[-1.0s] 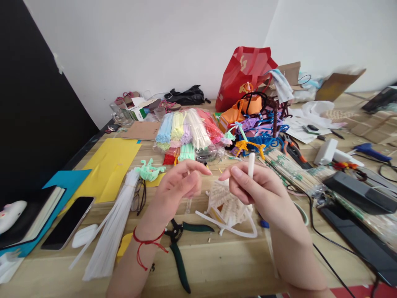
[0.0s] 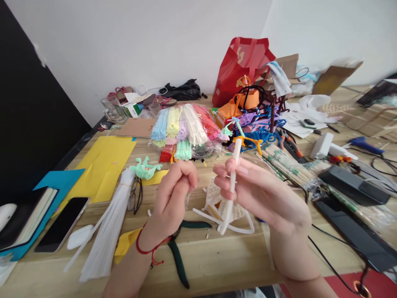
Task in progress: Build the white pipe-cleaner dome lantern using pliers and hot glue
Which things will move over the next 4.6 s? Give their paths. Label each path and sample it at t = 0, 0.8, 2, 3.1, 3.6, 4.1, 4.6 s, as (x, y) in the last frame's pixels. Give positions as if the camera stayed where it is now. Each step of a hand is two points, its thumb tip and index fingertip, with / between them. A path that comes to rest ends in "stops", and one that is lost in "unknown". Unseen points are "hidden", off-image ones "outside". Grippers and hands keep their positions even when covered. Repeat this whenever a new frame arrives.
short white pipe cleaner: (231, 187) (252, 164) (202, 180) (212, 174) (213, 176) (214, 178) (218, 187)
small wooden stick: hidden hidden (195, 179) (206, 175) (207, 176) (207, 178) (210, 197)
left hand: (188, 174)/(193, 189) (197, 167)/(183, 186) (208, 186)/(205, 168) (203, 182)/(195, 161) (204, 184)/(191, 176) (206, 185)/(197, 185) (218, 195)/(218, 193)
right hand: (234, 168)/(229, 172) (254, 151)/(243, 147) (206, 183)/(200, 183) (213, 185)/(207, 170) (220, 180)/(213, 174) (220, 178)/(215, 176) (217, 187)/(219, 190)

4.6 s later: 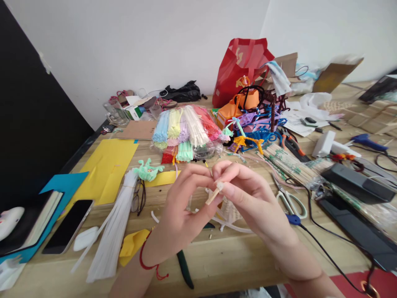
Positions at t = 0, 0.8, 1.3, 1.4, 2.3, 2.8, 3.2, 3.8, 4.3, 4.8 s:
short white pipe cleaner: (220, 187) (215, 179) (219, 177) (217, 176) (214, 181) (210, 181) (212, 179) (207, 172) (206, 176) (207, 179)
small wooden stick: (212, 197) (209, 188) (210, 180) (208, 180) (208, 177) (203, 173) (205, 175) (200, 171) stops
left hand: (220, 195)/(220, 194) (208, 195)/(207, 194) (216, 183)/(212, 177) (214, 183)/(212, 180) (211, 183)/(211, 181) (206, 177)/(205, 181) (212, 179)/(207, 181) (207, 174)/(204, 175) (205, 175)/(205, 178) (205, 175)/(201, 182)
right hand: (219, 187)/(221, 190) (224, 181)/(217, 177) (222, 174)/(220, 178) (221, 175)/(219, 180) (214, 184)/(215, 201) (209, 188)/(209, 185) (215, 184)/(215, 198) (210, 181)/(206, 183) (205, 185)/(205, 187) (204, 186)/(203, 192)

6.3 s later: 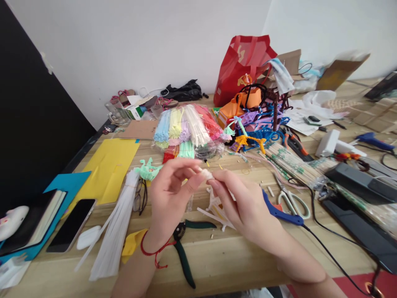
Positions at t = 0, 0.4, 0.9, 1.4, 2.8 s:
left hand: (205, 174)/(202, 167) (205, 180)/(206, 176) (205, 176)/(202, 172) (207, 175)/(203, 169) (205, 177)/(201, 177)
right hand: (213, 185)/(210, 189) (211, 184)/(206, 187) (213, 183)/(206, 184) (213, 184)/(211, 194) (206, 190)/(206, 193)

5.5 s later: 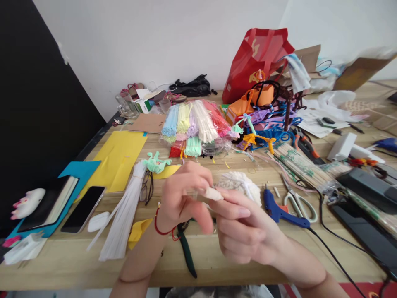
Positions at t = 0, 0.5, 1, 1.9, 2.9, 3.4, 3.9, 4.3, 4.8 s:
short white pipe cleaner: (212, 195) (192, 197) (165, 213) (169, 202) (194, 216) (198, 220) (188, 212) (180, 244) (166, 212)
green-handled pliers: (183, 233) (183, 233) (185, 229) (198, 230) (198, 232) (196, 232) (192, 230) (195, 230) (192, 224)
right hand: (217, 190)/(244, 219) (190, 221)/(195, 236) (184, 254)/(198, 213) (204, 251)/(204, 224) (200, 251)/(202, 222) (200, 250)/(198, 225) (191, 240)/(192, 232) (189, 234)/(194, 221) (190, 231)/(202, 205)

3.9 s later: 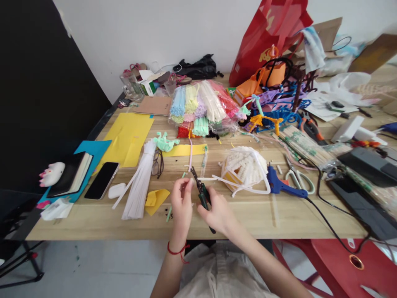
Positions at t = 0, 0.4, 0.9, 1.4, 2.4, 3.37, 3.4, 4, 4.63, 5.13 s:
short white pipe cleaner: (198, 180) (191, 206) (178, 181) (198, 181) (205, 191) hidden hidden hidden hidden hidden
green-handled pliers: (203, 193) (206, 193) (202, 190) (225, 188) stops
long bent white pipe cleaner: (255, 191) (255, 191) (255, 191) (255, 191) (284, 187) (284, 183) (291, 182) (265, 177) (278, 143) (247, 145)
left hand: (191, 181)/(190, 182) (190, 207)/(189, 208) (179, 181)/(176, 181) (198, 180)/(195, 180) (206, 192)/(204, 191) (246, 190)/(259, 189) (248, 190)/(261, 189) (253, 188)/(261, 187) stops
right hand: (200, 204)/(201, 198) (199, 198)/(202, 190) (198, 199)/(209, 179) (251, 214)/(245, 210) (256, 142)/(254, 146) (285, 189)/(278, 188) (294, 186)/(286, 185) (266, 186)/(274, 185) (283, 137)/(278, 135) (245, 147)/(238, 150)

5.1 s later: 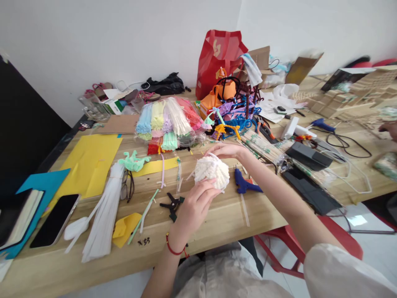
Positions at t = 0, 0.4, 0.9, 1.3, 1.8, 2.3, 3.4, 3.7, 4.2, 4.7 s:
short white pipe cleaner: hidden hidden (191, 178) hidden hidden hidden hidden hidden (235, 184) hidden
blue hot glue gun: (243, 184) (243, 184) (242, 183) (283, 149) (246, 172) (236, 168) (269, 156) (270, 158) (281, 171) (287, 168)
left hand: (215, 197)/(222, 195) (213, 197)/(220, 194) (194, 182)/(189, 175) (200, 178)/(208, 171) (198, 183)/(209, 182) (198, 184)/(208, 182) (199, 186)/(210, 184) (204, 187)/(213, 190) (259, 186)/(250, 170) (177, 175)/(175, 191)
right hand: (208, 158)/(205, 160) (223, 156)/(214, 151) (253, 191)/(240, 176) (271, 159)/(282, 144) (232, 178)/(239, 161) (222, 173)/(230, 161) (252, 162)/(259, 150) (253, 161)/(259, 150) (262, 174)/(257, 158) (273, 168)/(268, 153)

